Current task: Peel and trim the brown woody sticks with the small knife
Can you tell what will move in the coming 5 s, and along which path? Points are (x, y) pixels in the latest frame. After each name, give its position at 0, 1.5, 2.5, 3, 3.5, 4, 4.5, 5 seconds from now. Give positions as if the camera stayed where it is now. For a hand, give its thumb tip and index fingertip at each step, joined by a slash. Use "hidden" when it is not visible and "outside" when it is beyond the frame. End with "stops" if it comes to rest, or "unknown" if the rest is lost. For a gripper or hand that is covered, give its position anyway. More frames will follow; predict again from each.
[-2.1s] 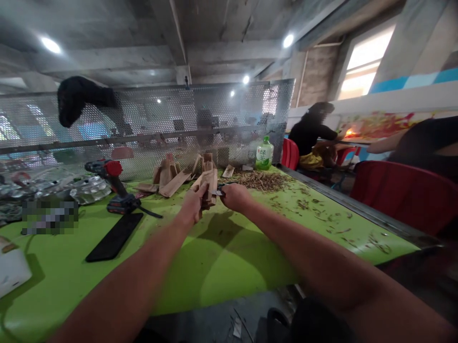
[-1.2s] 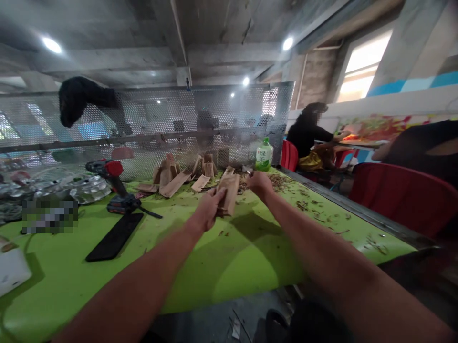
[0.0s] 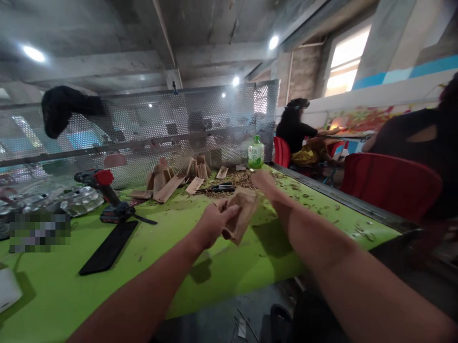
flat brown woody piece: (240, 214) (246, 213) (212, 192) (207, 192) (205, 190) (212, 194) stops
small knife with orange-tipped handle: hidden hidden (225, 182) (235, 177) (218, 191) (227, 181) stops
left hand: (232, 200)/(232, 200) (238, 201)/(238, 202) (212, 185)/(213, 188) (208, 185)/(209, 189) (205, 184)/(205, 187) (212, 186)/(212, 189) stops

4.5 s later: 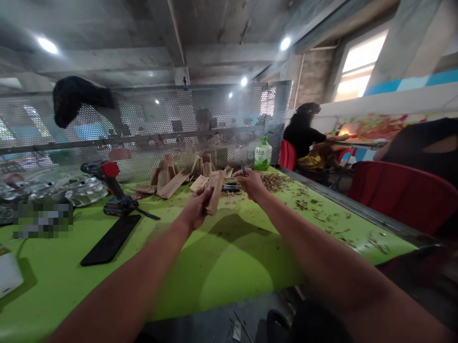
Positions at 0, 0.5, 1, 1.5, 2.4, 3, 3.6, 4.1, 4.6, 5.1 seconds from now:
flat brown woody piece: (214, 192) (216, 193) (216, 193) (246, 217) (214, 193) (220, 190) (224, 191) (214, 191) (219, 192) (225, 193)
small knife with orange-tipped handle: (232, 181) (232, 182) (230, 181) (229, 182) (228, 184) (236, 181) (256, 173) (228, 183) (235, 180) (252, 172)
left hand: (218, 186)/(216, 188) (219, 187)/(216, 187) (221, 187)/(219, 184) (245, 209)/(244, 199) (217, 188)/(216, 184) (221, 188)/(221, 184) (225, 189)/(224, 186) (217, 185)/(216, 184) (222, 186)/(222, 185) (228, 193)/(227, 190)

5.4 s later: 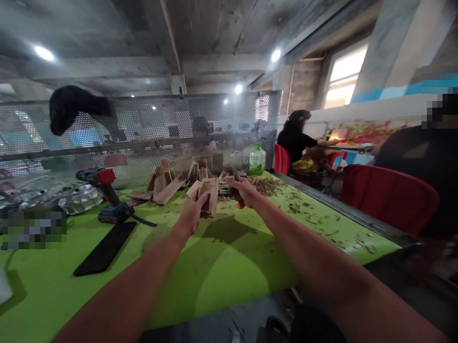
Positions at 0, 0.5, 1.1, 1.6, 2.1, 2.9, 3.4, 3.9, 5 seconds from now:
flat brown woody piece: (209, 196) (216, 199) (212, 197) (212, 196) (213, 196) (200, 198) (200, 199) (212, 201) (200, 193)
small knife with orange-tipped handle: (239, 189) (234, 193) (233, 193) (234, 192) (231, 198) (219, 194) (210, 203) (223, 187) (223, 188)
left hand: (211, 191)/(209, 189) (212, 192)/(218, 192) (203, 191)/(225, 197) (206, 196)/(220, 196) (206, 189)/(219, 195) (193, 189)/(201, 197) (196, 188)/(200, 200) (207, 191)/(212, 200) (198, 185)/(201, 190)
right hand: (226, 178)/(224, 185) (221, 184)/(230, 189) (220, 183)/(225, 189) (221, 183)/(224, 188) (218, 183)/(224, 192) (211, 195)/(216, 201) (213, 206)/(213, 208) (224, 190)/(224, 194) (212, 193)/(218, 201)

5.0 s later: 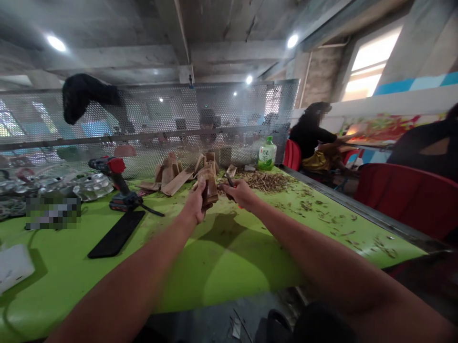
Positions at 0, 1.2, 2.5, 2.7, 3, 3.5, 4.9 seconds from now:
flat brown woody piece: (208, 186) (221, 195) (217, 195) (221, 197) (221, 197) (210, 188) (254, 222)
small knife with orange-tipped handle: (231, 182) (234, 180) (243, 191) (243, 190) (244, 189) (230, 188) hidden
left hand: (206, 178)/(209, 183) (220, 182)/(224, 193) (218, 193)/(217, 190) (217, 187)/(214, 179) (222, 188)/(225, 195) (208, 182)/(211, 184) (246, 202)/(243, 197)
right hand: (220, 186)/(226, 195) (236, 184)/(234, 187) (233, 177)/(225, 176) unknown

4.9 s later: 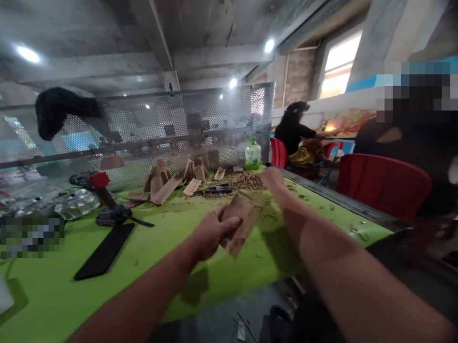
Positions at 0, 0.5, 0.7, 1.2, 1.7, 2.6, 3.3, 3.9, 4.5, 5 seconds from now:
flat brown woody piece: (241, 222) (206, 194) (209, 196) (218, 201) (208, 195) (258, 227) (208, 196) (236, 210) (208, 198) (221, 204)
small knife with orange-tipped handle: hidden (225, 181) (220, 185) (233, 173) (230, 180) hidden (222, 186) (251, 173) (221, 186) (235, 173)
left hand: (232, 204)/(230, 199) (204, 191)/(209, 193) unknown
right hand: (259, 174)/(260, 175) (224, 182)/(223, 185) (220, 186)/(221, 188) (241, 177)/(241, 179) (227, 179)/(226, 182) (255, 173)/(254, 175) (220, 187)/(221, 189) (250, 172)/(249, 174) (221, 187)/(222, 189) (238, 179)/(237, 180)

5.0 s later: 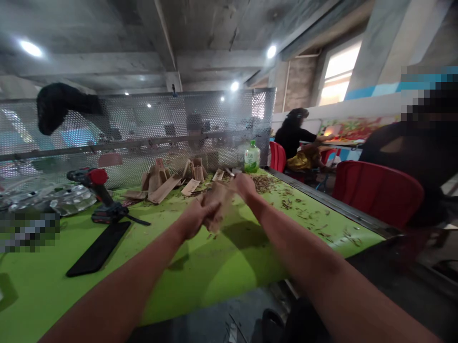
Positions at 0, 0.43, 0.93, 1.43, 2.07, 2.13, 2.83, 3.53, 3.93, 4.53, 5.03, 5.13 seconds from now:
flat brown woody piece: (218, 206) (200, 195) (202, 194) (254, 244) (200, 195) (202, 195) (259, 246) (202, 194) (211, 196) (224, 204) (206, 199) (206, 198)
small knife with orange-tipped handle: (233, 175) (223, 185) (214, 193) (214, 192) (214, 192) (214, 193) (215, 191) (217, 189) (224, 184) (246, 173) (219, 188) (220, 187)
left hand: (225, 205)/(222, 200) (200, 191)/(203, 193) (203, 190)/(205, 192) (244, 223)/(242, 220) (201, 192)/(203, 193) (201, 192)/(204, 193) (248, 225)/(244, 221) (201, 191)/(204, 192) (209, 191)/(212, 195) (227, 204)/(227, 203) (208, 191)/(208, 193) (209, 192)/(209, 194)
right hand: (236, 181)/(235, 182) (220, 185)/(220, 188) (216, 192)/(216, 194) unknown

